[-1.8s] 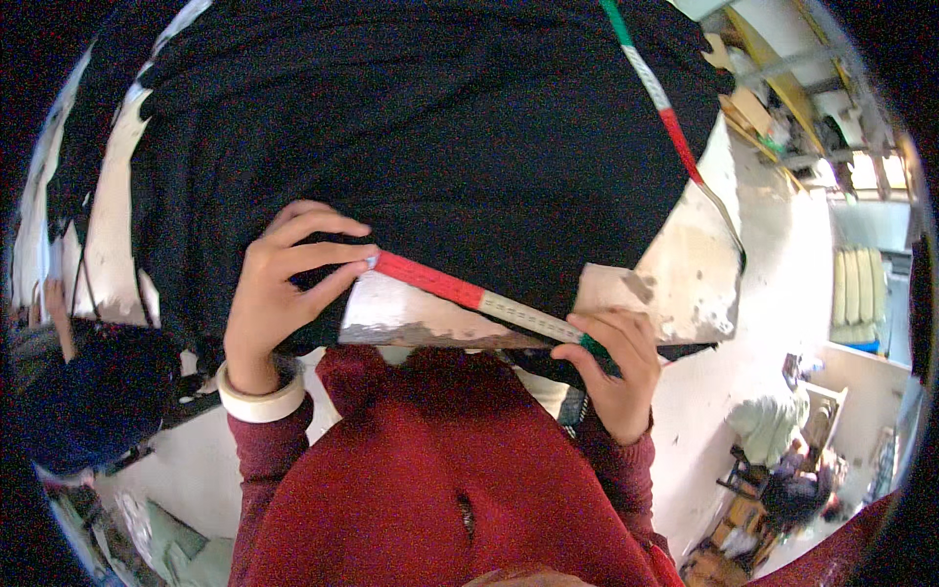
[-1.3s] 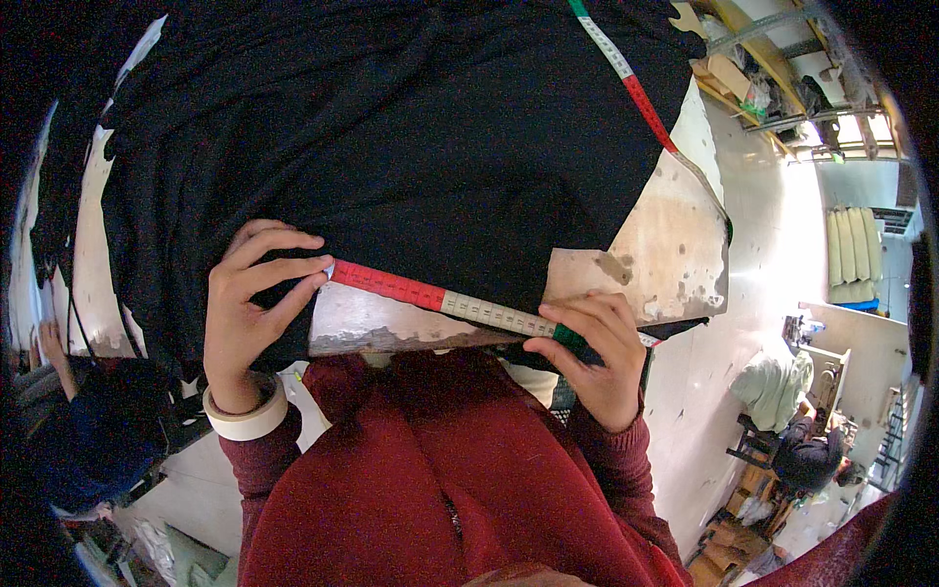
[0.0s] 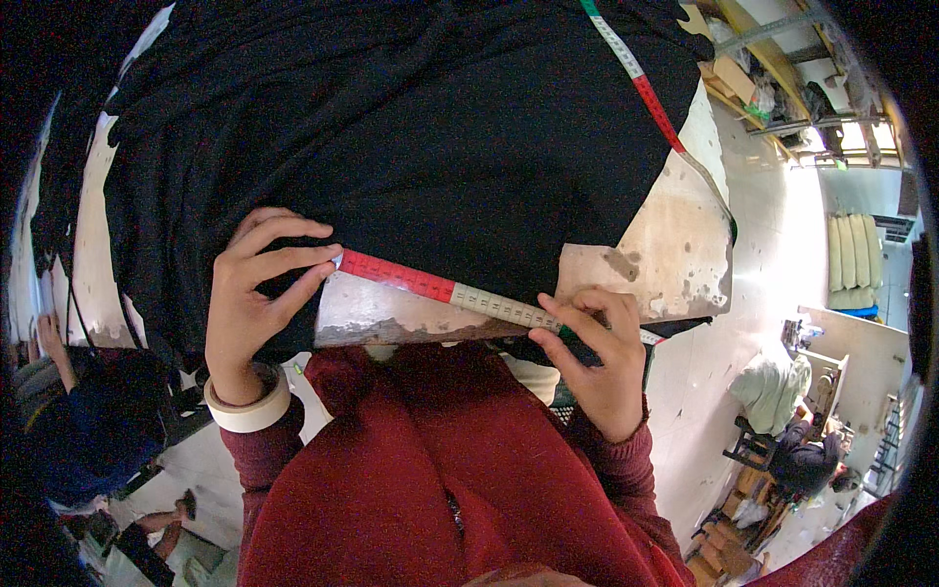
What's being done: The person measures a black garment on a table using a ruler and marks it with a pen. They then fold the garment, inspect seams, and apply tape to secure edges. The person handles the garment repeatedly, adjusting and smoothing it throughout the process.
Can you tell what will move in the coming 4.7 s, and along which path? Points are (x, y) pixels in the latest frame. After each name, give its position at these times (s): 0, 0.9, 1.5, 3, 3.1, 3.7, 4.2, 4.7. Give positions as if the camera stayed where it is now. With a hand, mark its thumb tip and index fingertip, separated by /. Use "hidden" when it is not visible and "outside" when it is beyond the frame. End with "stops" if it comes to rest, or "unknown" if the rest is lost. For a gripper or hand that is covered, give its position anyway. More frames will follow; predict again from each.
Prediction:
right hand: (537, 339)/(548, 297) (570, 329)/(566, 306) (555, 331)/(567, 301) (570, 336)/(552, 319) (570, 336)/(552, 317) (571, 341)/(548, 319) (556, 336)/(551, 306) (553, 337)/(557, 305)

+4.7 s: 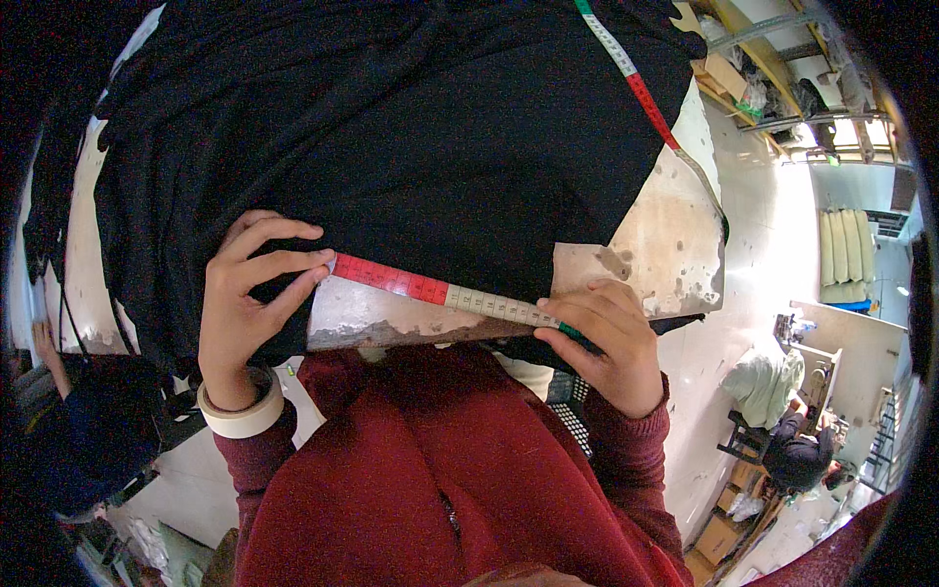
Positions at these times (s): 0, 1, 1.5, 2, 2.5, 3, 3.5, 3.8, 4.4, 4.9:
red, white and green measuring tape: (448, 295) (449, 282) (445, 282) (456, 283) (473, 280) (474, 276) (474, 281) (458, 290) (436, 301) (432, 297)
right hand: (546, 336)/(550, 305) (552, 329)/(553, 289) (547, 330)/(549, 291) (552, 315)/(558, 291) (555, 310)/(561, 292) (557, 304)/(561, 290) (559, 304)/(562, 289) (554, 308)/(560, 291) (553, 314)/(551, 294) (548, 328)/(551, 294)

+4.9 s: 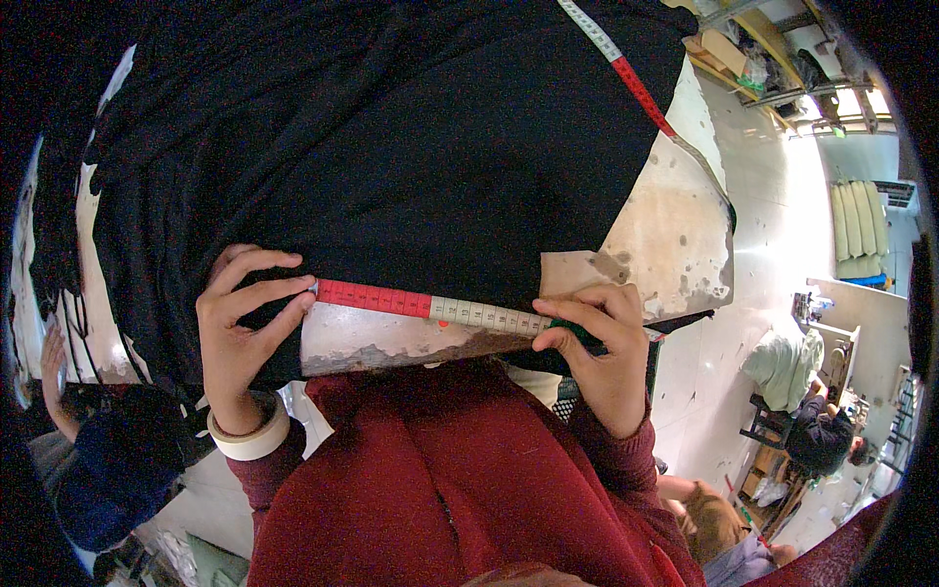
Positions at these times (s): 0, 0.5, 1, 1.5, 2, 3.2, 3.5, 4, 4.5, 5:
red, white and green measuring tape: (431, 307) (446, 294) (457, 365) (146, 185) hidden (266, 560) stops
black garment: (393, 173) (393, 173) (393, 173) (393, 173) (393, 173) (394, 162) (398, 165) (390, 173) (349, 185) (367, 186)
left hand: (307, 301)/(305, 278) (312, 297)/(310, 279) (438, 447)/(427, 352) unknown
right hand: (544, 337)/(544, 303) (541, 328)/(553, 307) (490, 406)/(489, 396) (866, 278)/(848, 246) (787, 226)/(795, 211) (625, 172)/(646, 120) (571, 123)/(587, 79) (535, 177)/(545, 113) (525, 347)/(508, 337) (570, 343)/(572, 310)

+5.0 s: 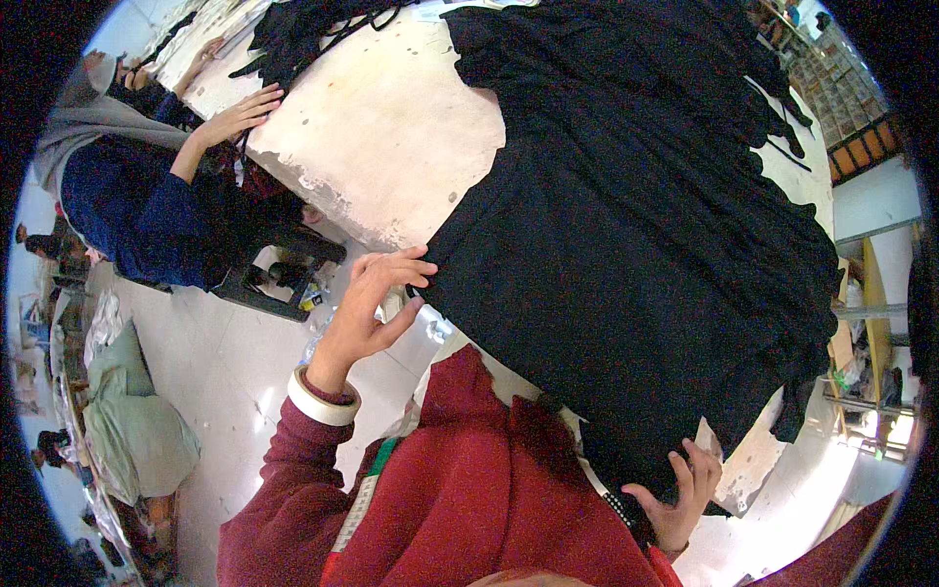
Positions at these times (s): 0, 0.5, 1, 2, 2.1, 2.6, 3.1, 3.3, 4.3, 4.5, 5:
black garment: (609, 279) (604, 284) (599, 285) (627, 258) (628, 261) (657, 268) (688, 297) (705, 313) (685, 318) (688, 296) (672, 255)
left hand: (413, 300)/(421, 281) (413, 301)/(416, 285) (402, 294)/(399, 283) (430, 251)/(427, 261) (421, 248)/(418, 259) (368, 206)/(373, 222) (404, 201)/(386, 184) (575, 349)/(586, 321) (412, 473)/(394, 488) (324, 389)/(306, 391) (524, 350)/(532, 347)
right hand: (652, 477)/(673, 457) (672, 486)/(675, 457) (676, 480)/(671, 453) (739, 410)/(738, 403) (741, 415)/(743, 406) (755, 413)/(743, 432) (740, 419)/(742, 433) (689, 425)/(688, 442) (651, 411)/(650, 376) (661, 366)/(660, 337) (592, 358)/(587, 322)

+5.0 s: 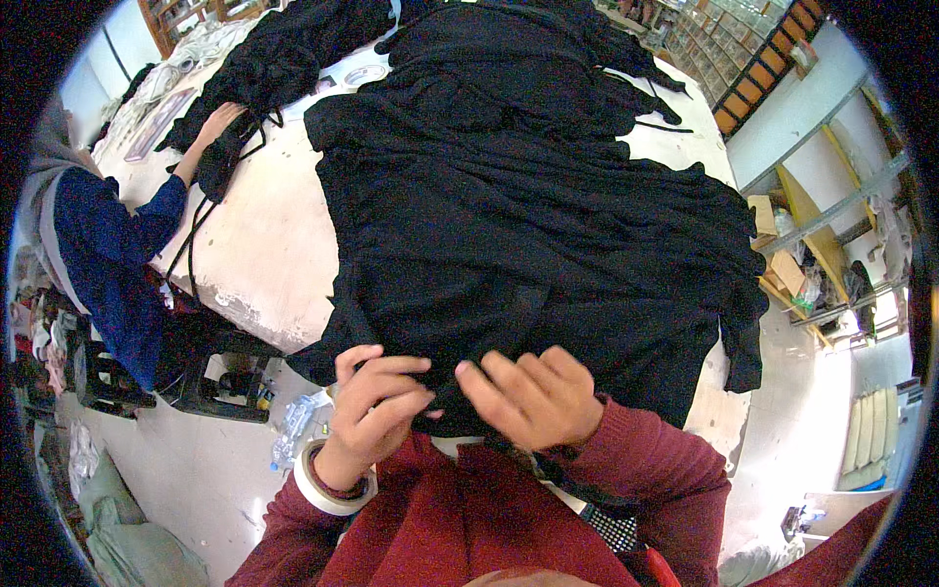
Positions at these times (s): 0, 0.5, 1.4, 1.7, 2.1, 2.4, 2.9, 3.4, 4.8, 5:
black garment: (521, 279) (497, 266) (473, 269) (485, 259) (488, 230) (500, 161) (602, 240) (576, 236) (581, 251) (578, 245)
left hand: (426, 402)/(427, 399) (325, 323)/(329, 326) (302, 133)/(296, 116) (390, 433)/(382, 391) (295, 318)/(322, 282) (201, 82)/(225, 30) (493, 249)/(491, 241) (522, 235)/(510, 253) (546, 354)/(556, 329) (511, 349)/(539, 335)
right hand: (485, 392)/(463, 364) (541, 289)/(541, 272) (492, 341)/(492, 326) (477, 414)/(480, 393) (689, 337)/(685, 300) (812, 284)/(813, 242) (785, 305)/(800, 281) (626, 297)/(621, 287) (597, 378)/(594, 350) (601, 376)/(594, 348)

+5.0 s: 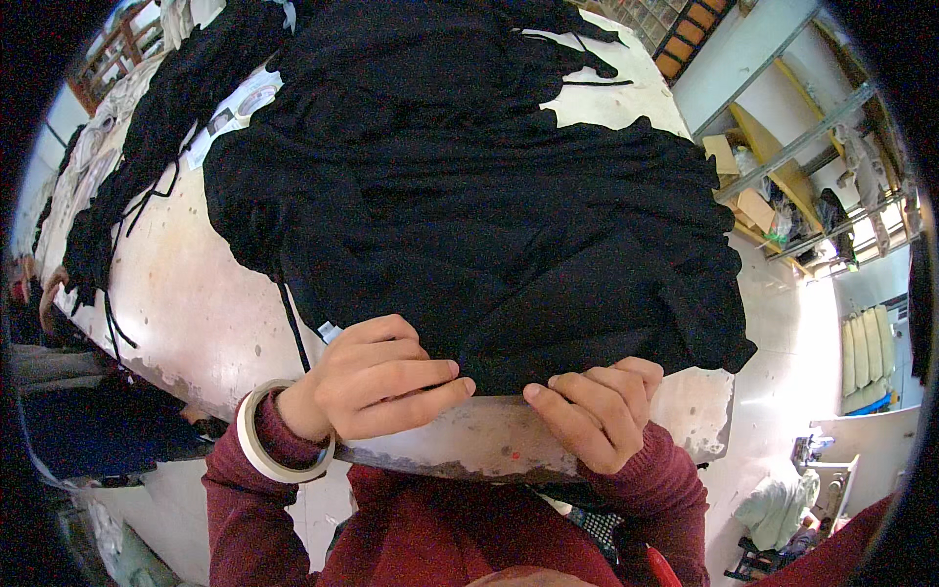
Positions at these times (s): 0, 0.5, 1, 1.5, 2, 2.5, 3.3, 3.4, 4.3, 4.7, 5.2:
left hand: (433, 402)/(458, 385) (414, 344)/(414, 343) (434, 402)/(463, 382) (451, 384)/(462, 367) (472, 347)/(455, 335) (463, 344)/(425, 332) (422, 384)/(378, 397) (417, 377)/(380, 401) (474, 401)/(496, 374) (417, 393)/(421, 398) (392, 308)/(429, 276)
right hand: (544, 411)/(526, 390) (558, 390)/(549, 352) (545, 405)/(528, 369) (544, 383)/(539, 362) (535, 368)/(531, 329) (536, 366)/(528, 325) (538, 383)/(540, 369) (540, 384)/(541, 370) (534, 429)/(511, 390) (576, 406)/(571, 399) (565, 345)/(568, 322)

